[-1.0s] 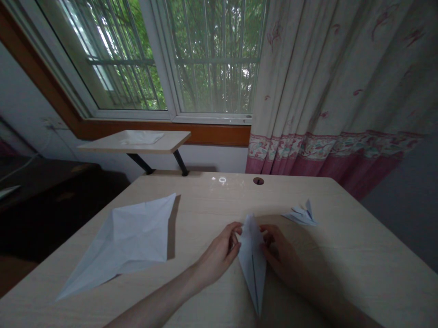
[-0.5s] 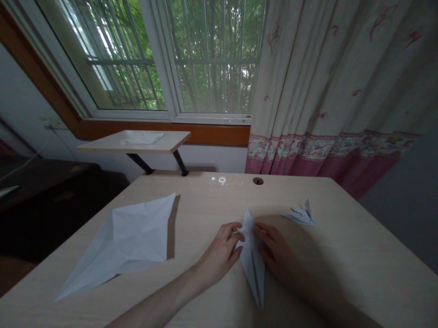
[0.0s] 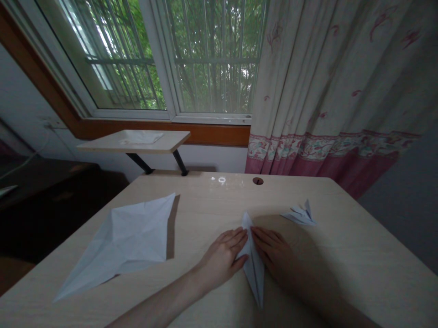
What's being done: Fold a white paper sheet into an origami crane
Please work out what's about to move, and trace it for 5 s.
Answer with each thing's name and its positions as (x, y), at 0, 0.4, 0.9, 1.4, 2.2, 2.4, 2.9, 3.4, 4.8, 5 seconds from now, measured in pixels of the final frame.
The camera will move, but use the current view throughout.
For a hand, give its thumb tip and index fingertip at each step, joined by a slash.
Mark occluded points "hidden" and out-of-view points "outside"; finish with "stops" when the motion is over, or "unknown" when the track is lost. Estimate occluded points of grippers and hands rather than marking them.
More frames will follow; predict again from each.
partly folded white origami paper: (252, 254) (251, 252) (250, 252) (249, 249) (246, 237) (246, 236) (248, 240) stops
left hand: (246, 257)/(252, 238) (248, 260)/(250, 233) (255, 279)/(248, 231) (245, 268)/(248, 228) (226, 240)/(243, 233) (227, 241)/(245, 234) (237, 258)/(249, 242) (244, 255)/(246, 252) stops
right hand: (266, 248)/(248, 236) (263, 250)/(250, 232) (261, 249)/(250, 232) (262, 246)/(251, 232) (264, 246)/(253, 239) (266, 250)/(254, 242) (268, 258)/(251, 249) (265, 253)/(254, 251) (260, 249)/(253, 250) (260, 250)/(254, 249)

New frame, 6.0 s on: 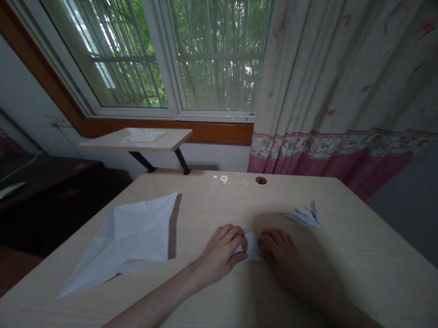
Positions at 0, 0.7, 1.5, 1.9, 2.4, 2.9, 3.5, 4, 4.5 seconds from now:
partly folded white origami paper: (252, 247) (253, 249) (255, 247) (253, 245) (250, 243) (252, 253) stops
left hand: (246, 256)/(245, 251) (245, 261)/(245, 254) (250, 262)/(253, 260) (249, 263)/(251, 259) (246, 257)/(251, 252) (244, 255)/(248, 251) (243, 263)/(251, 251) (242, 251)/(250, 258) (249, 268)/(250, 259)
right hand: (268, 248)/(259, 245) (274, 251)/(262, 248) (273, 247)/(260, 249) (279, 255)/(252, 239) (268, 256)/(252, 243) (267, 258)/(253, 251) (269, 261)/(259, 262) (274, 263)/(256, 256) (267, 268)/(259, 258)

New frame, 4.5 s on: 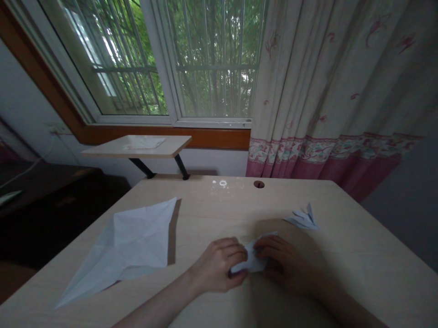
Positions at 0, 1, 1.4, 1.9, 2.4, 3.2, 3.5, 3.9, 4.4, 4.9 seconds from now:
left hand: (249, 272)/(250, 263) (243, 263)/(250, 263) (243, 264)/(247, 265) (247, 258)/(248, 257) (249, 259)/(250, 249) (248, 264)/(251, 251) (247, 267)/(251, 253) (249, 267)/(256, 260) (248, 268)/(256, 261) (249, 265)/(256, 261)
right hand: (267, 272)/(258, 262) (263, 260)/(258, 262) (261, 258)/(258, 264) (262, 257)/(256, 258) (261, 256)/(257, 254) (266, 257)/(261, 258) (269, 257)/(263, 259) (267, 258)/(255, 259) (266, 265)/(256, 267) (265, 262)/(256, 266)

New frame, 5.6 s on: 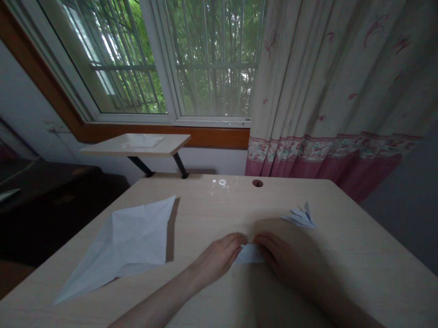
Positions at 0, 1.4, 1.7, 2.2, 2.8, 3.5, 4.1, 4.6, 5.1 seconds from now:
left hand: (241, 249)/(248, 247) (244, 253)/(244, 243) (245, 255)/(247, 246) (244, 255)/(248, 252) (245, 256)/(241, 241) (244, 256)/(243, 246) (242, 251)/(246, 251) (244, 256)/(242, 255) (248, 258)/(244, 256)
right hand: (266, 250)/(252, 245) (265, 252)/(255, 251) (266, 254)/(251, 252) (265, 255)/(249, 254) (261, 253)/(251, 252) (263, 254)/(252, 240) (265, 256)/(253, 253) (264, 254)/(252, 258) (260, 256)/(251, 260)

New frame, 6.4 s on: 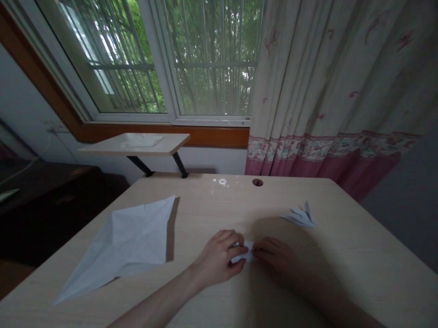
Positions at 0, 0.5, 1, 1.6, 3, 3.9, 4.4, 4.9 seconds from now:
partly folded white origami paper: (248, 253) (249, 254) (249, 252) (248, 246) (246, 246) (251, 261) (250, 261) (250, 265)
left hand: (244, 260)/(251, 254) (243, 260)/(249, 252) (242, 260)/(246, 249) (241, 250)/(246, 243) (240, 245)/(242, 227) (243, 250)/(247, 243) (236, 266)/(248, 249) (240, 264)/(247, 255)
right hand: (262, 254)/(252, 258) (269, 252)/(252, 251) (268, 252)/(251, 248) (261, 253)/(251, 241) (260, 261)/(247, 259) (265, 264)/(249, 259) (263, 263)/(250, 258) (261, 261)/(254, 262)

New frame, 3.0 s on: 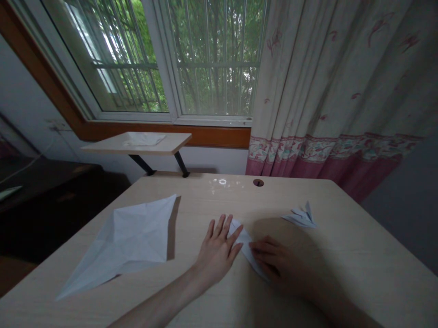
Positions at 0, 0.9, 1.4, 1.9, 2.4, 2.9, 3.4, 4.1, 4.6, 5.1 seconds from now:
partly folded white origami paper: (246, 246) (251, 261) (251, 261) (251, 264) stops
left hand: (240, 244)/(243, 227) (243, 250)/(248, 243) (237, 265)/(248, 249) (241, 264)/(247, 255) (247, 259)/(245, 257) (244, 254)/(244, 248) (246, 254)/(247, 244) (246, 254)/(250, 242) (248, 265)/(251, 243) (247, 258)/(249, 243)
right hand: (260, 261)/(248, 259) (265, 264)/(250, 258) (263, 263)/(251, 258) (261, 260)/(255, 262) (260, 260)/(252, 257) (263, 256)/(249, 239) (260, 255)/(247, 240) (260, 255)/(247, 239) (259, 257)/(247, 239) (262, 251)/(256, 238)

